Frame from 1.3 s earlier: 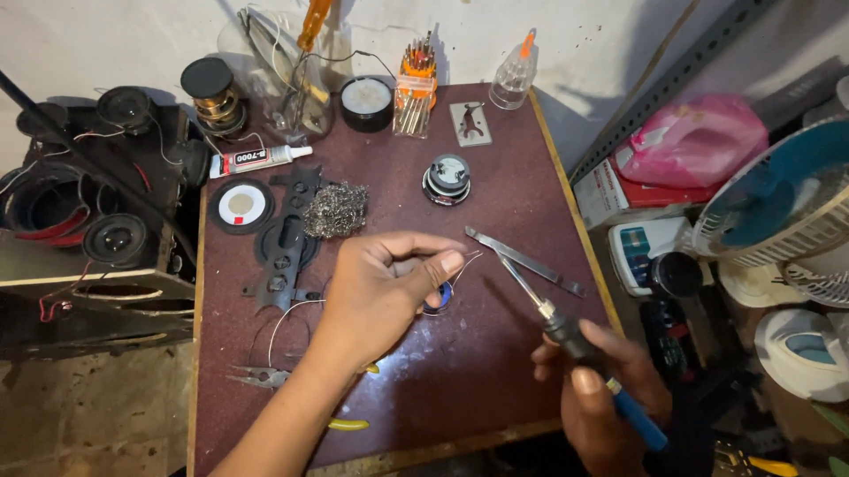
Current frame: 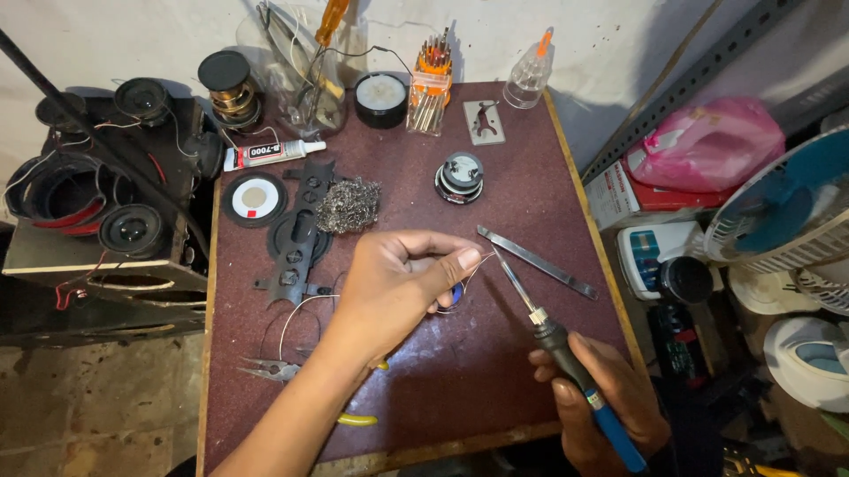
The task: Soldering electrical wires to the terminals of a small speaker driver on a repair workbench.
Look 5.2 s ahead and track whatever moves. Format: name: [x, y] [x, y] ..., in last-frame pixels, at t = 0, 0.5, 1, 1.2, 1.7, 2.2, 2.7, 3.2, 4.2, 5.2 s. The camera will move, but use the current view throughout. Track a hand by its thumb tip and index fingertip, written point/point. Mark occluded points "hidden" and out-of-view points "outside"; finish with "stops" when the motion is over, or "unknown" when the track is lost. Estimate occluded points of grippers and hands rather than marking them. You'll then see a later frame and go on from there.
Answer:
blue-handled soldering iron: [560, 350] [559, 346] [556, 345] [561, 347] [558, 347] [561, 352] [560, 361] [562, 359] [566, 364] [578, 354]
left hand: [478, 258]/[479, 256] [480, 257]/[480, 258] [479, 257]/[479, 256] [478, 256]/[477, 258] [479, 255]/[480, 256] [476, 255]/[474, 252] [477, 262]/[475, 260] [482, 262]/[477, 262] [485, 265]/[481, 262] [465, 259]/[464, 266]
right hand: [562, 380]/[567, 339] [564, 378]/[569, 336] [564, 372]/[565, 331] [568, 379]/[571, 335] [563, 375]/[567, 332] [567, 378]/[570, 332] [564, 386]/[570, 341] [565, 387]/[573, 341] [570, 391]/[575, 345] [583, 383]/[588, 336]

